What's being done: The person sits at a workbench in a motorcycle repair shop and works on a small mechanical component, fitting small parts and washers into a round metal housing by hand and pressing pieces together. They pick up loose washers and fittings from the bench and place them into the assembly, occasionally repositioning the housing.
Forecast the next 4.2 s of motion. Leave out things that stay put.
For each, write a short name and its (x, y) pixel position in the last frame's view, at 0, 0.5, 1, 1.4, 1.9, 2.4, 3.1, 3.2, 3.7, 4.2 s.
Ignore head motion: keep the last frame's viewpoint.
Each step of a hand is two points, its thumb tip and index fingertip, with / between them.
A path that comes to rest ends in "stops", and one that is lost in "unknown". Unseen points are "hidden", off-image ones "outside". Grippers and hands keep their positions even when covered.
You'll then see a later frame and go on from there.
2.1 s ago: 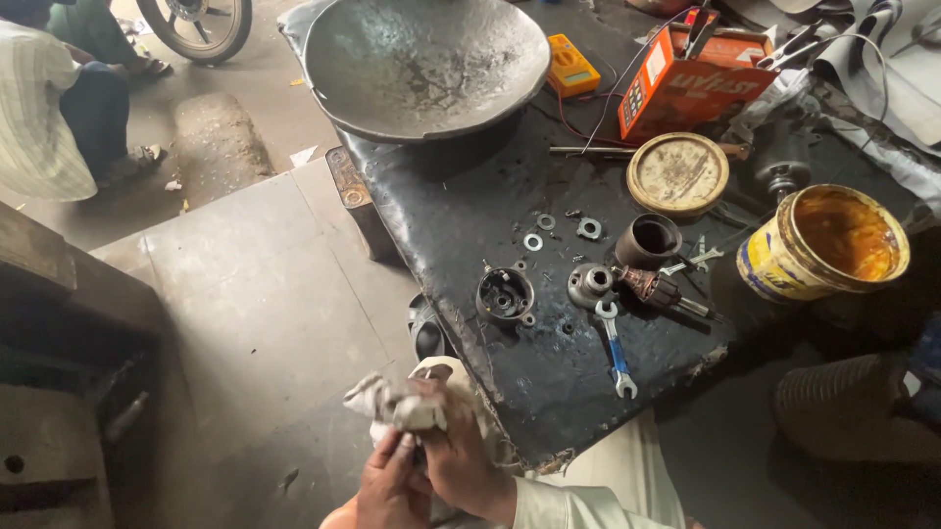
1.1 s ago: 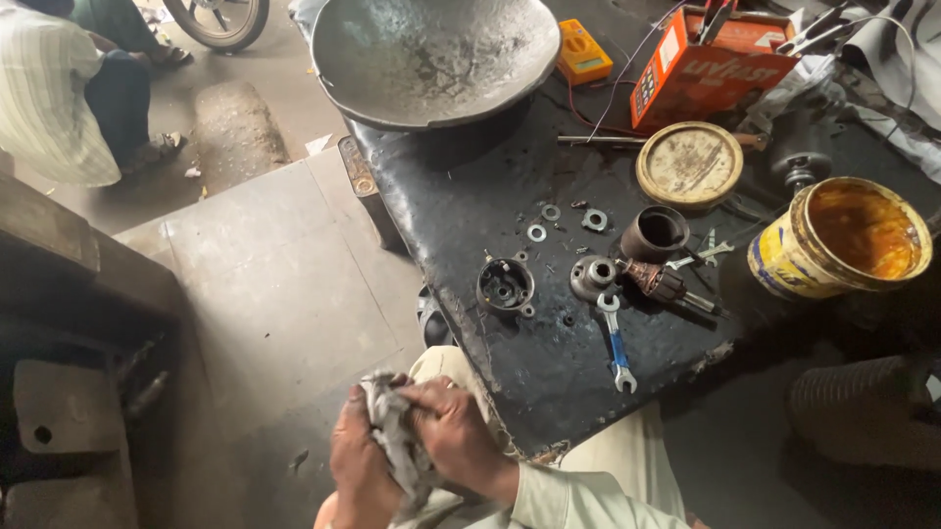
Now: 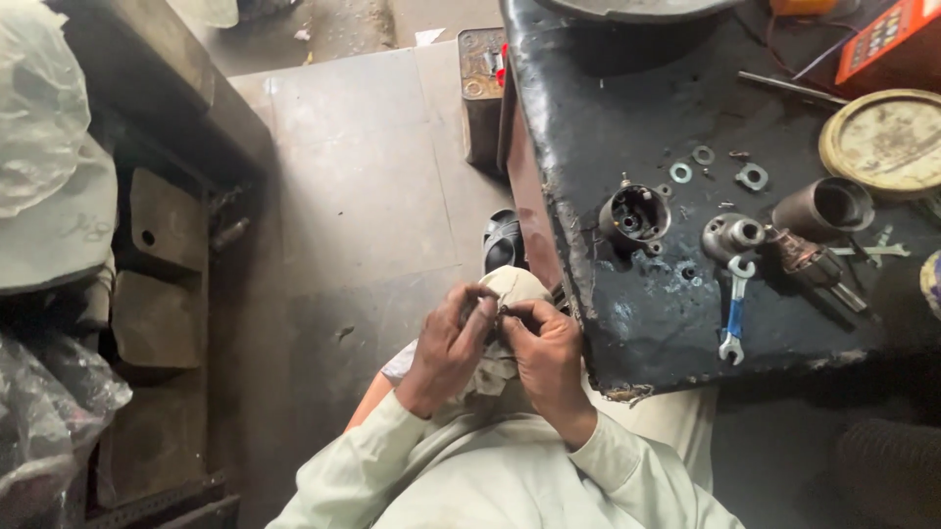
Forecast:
white cloth rag: (490, 367) (495, 360) (517, 374) (538, 370) (544, 362) (558, 341) (482, 213) (481, 213) (493, 207) (503, 203)
black ring-shaped brush holder plate: (501, 310) (512, 309) (569, 320) (585, 318) (602, 313) (616, 300) (636, 206) (631, 202) (633, 194) (638, 187)
left hand: (487, 301)/(489, 298) (495, 318)/(500, 324) (527, 328)/(533, 332) (558, 332)/(566, 326) (571, 305)/(584, 319) (593, 288)/(590, 306) (621, 245)/(590, 169) (622, 242)/(593, 174) (623, 232)/(604, 180) (626, 233)/(609, 182)
right hand: (504, 318)/(499, 311) (522, 317)/(516, 293) (597, 322)/(586, 304) (615, 319)/(611, 313) (615, 325)/(628, 294) (641, 304)/(645, 294) (661, 200)/(663, 207) (656, 197)/(661, 204) (653, 190)/(658, 195) (658, 186)/(665, 182)

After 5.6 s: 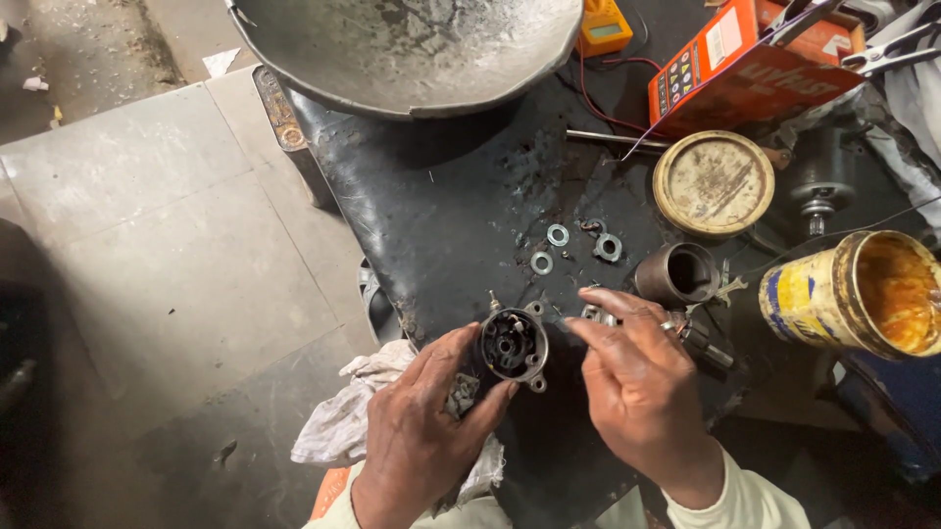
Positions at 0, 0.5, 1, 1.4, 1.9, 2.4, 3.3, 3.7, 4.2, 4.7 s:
white cloth rag: (347, 411) (350, 400) (359, 396) (362, 390) (365, 389) (359, 394) (352, 395) (355, 395) (343, 403) (348, 393)
black ring-shaped brush holder plate: (512, 344) (513, 345) (510, 349) (513, 349) (520, 347) (520, 347) (513, 344) (515, 343) (516, 341) (533, 343)
round metal housing with mounting ears: (512, 344) (511, 345) (509, 350) (514, 350) (521, 348) (519, 349) (516, 344) (518, 342) (520, 340) (535, 342)
left hand: (507, 389)/(472, 327) (506, 388)/(486, 340) (505, 391)/(477, 346) (508, 395)/(483, 351) (512, 390)/(480, 343) (517, 391)/(476, 333) (506, 392)/(483, 331) (502, 387)/(485, 335) (522, 400)/(490, 309) (530, 390)/(493, 334)
right hand: (596, 344)/(575, 318) (567, 361)/(544, 341) (527, 374)/(525, 342) (515, 375)/(521, 350) (637, 340)/(641, 320) (563, 341)/(569, 325) (523, 340)/(530, 314) (527, 333)/(538, 316) (529, 332)/(535, 310) (587, 346)/(587, 319)

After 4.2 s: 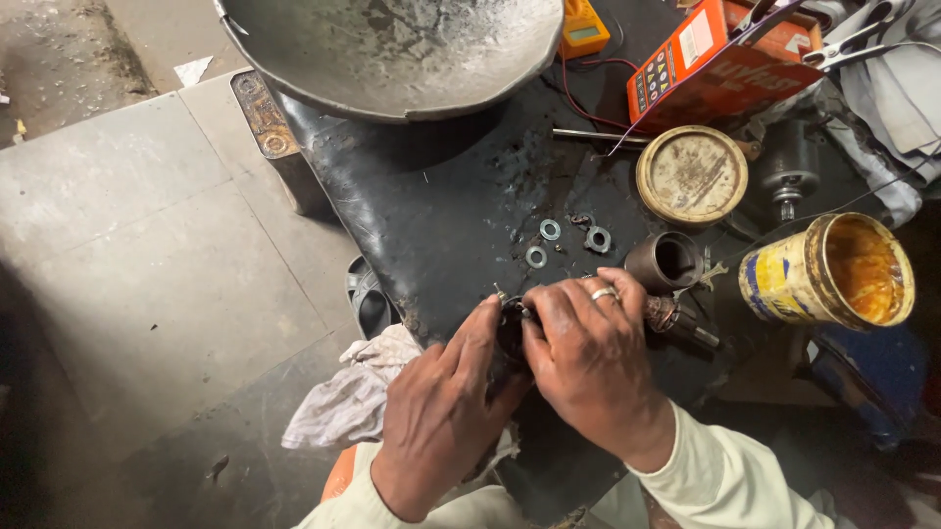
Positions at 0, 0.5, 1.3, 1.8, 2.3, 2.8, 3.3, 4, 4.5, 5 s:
white cloth rag: (347, 397) (351, 387) (354, 385) (353, 382) (353, 383) (360, 382) (370, 378) (381, 370) stops
black ring-shaped brush holder plate: (513, 329) (529, 330) (536, 333) (531, 331) (537, 334) (536, 333) (542, 333) stops
round metal housing with mounting ears: (516, 329) (529, 330) (533, 331) (529, 330) (534, 330) (537, 330) (543, 330) (540, 333) stops
left hand: (521, 385)/(488, 300) (528, 376)/(490, 323) (526, 377)/(492, 317) (524, 375)/(493, 312) (521, 375)/(491, 314) (523, 375)/(499, 326) (513, 367)/(502, 340) (514, 369)/(508, 343) stops
right hand: (526, 319)/(531, 298) (582, 330)/(581, 305) (547, 363)/(557, 342) (540, 358)/(552, 330) (561, 386)/(543, 327) (552, 391)/(540, 306) (543, 401)/(530, 304) (571, 343)/(558, 314) (570, 352)/(562, 319) (571, 355)/(571, 321)

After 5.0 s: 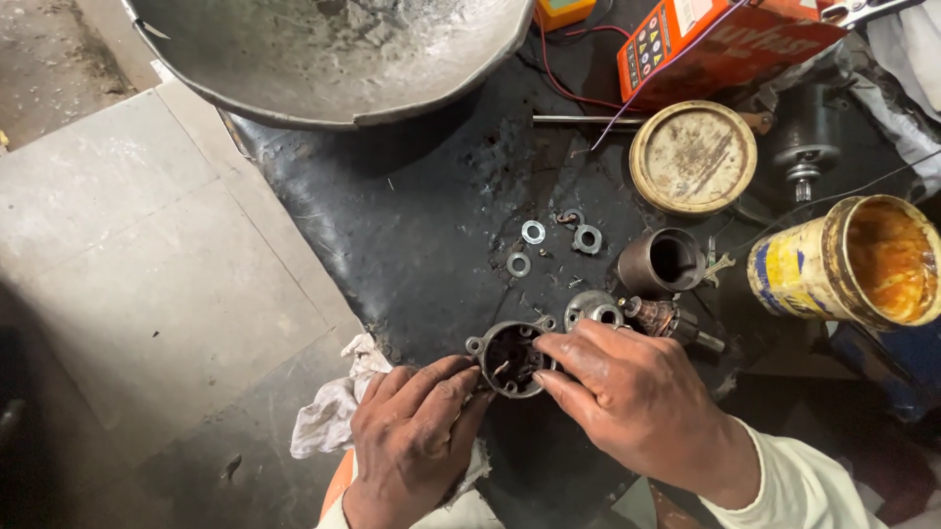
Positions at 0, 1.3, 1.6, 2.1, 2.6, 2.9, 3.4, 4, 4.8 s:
white cloth rag: (331, 407) (320, 407) (314, 405) (309, 409) (305, 422) (318, 426) (316, 429) stops
black ring-shaped brush holder plate: (515, 360) (513, 354) (512, 348) (517, 342) (632, 351) (645, 359) (634, 367) (604, 356) (557, 358)
round metal housing with mounting ears: (515, 359) (512, 354) (502, 349) (500, 348) (495, 359) (506, 361) stops
left hand: (487, 397)/(475, 371) (480, 393)/(473, 362) (472, 394)/(464, 364) (465, 399)/(457, 367) (462, 402)/(454, 372) (474, 397)/(463, 373) (453, 396)/(462, 355) (449, 372)/(449, 352) (447, 376)/(454, 351)
right hand: (543, 379)/(543, 341) (532, 372)/(551, 350) (533, 345)/(546, 342) (545, 337)/(555, 342) (634, 346)/(627, 319) (655, 362)/(632, 328) (647, 369)/(626, 334) (617, 343)/(611, 321) (576, 348)/(574, 333)

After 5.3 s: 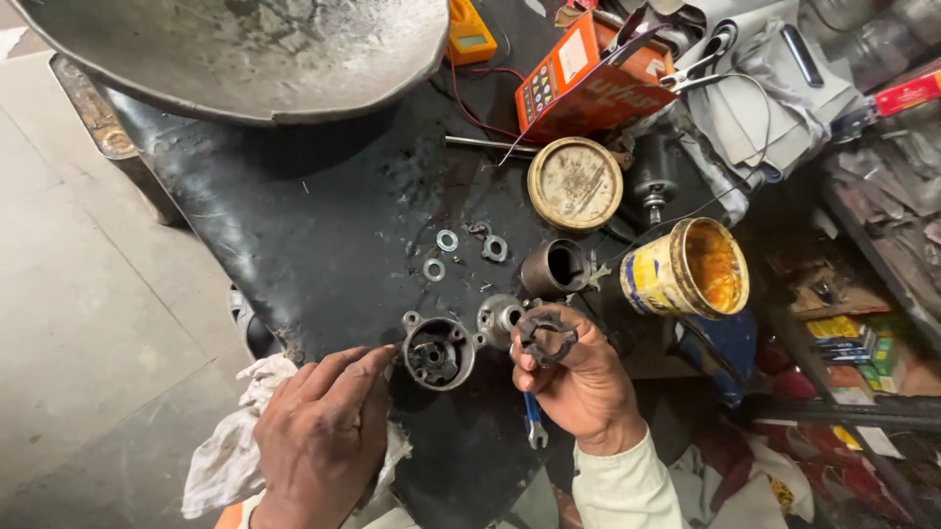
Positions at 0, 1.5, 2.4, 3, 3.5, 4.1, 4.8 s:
white cloth rag: (235, 448) (228, 433) (213, 439) (218, 436) (238, 436) (247, 434) (238, 427)
black ring-shaped brush holder plate: (547, 338) (435, 356) (421, 356) (425, 355) (434, 356) (440, 357) (443, 355)
right hand: (549, 334)/(534, 322) (460, 343)/(452, 322) (437, 334)/(433, 322) (444, 338)/(437, 321) (444, 343)/(439, 324) (443, 336)/(445, 324) (491, 359)/(489, 339)

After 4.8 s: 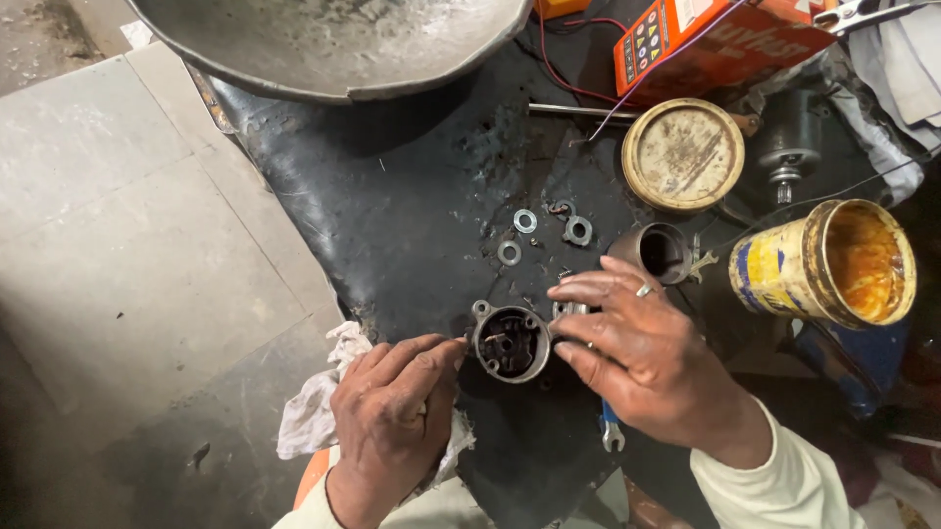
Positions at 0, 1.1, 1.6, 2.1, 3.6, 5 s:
white cloth rag: (313, 401) (311, 407) (309, 413) (312, 409) (318, 406) (340, 327)
left hand: (449, 365)/(458, 345) (449, 365)/(458, 351) (452, 365)/(457, 351) (447, 367)/(458, 348) (453, 367)/(462, 350) (357, 204)/(318, 193)
right hand: (565, 353)/(563, 331) (526, 333)/(528, 317) (496, 341)/(495, 327) (535, 365)/(540, 333) (532, 431)/(522, 358) (624, 395)/(635, 370)

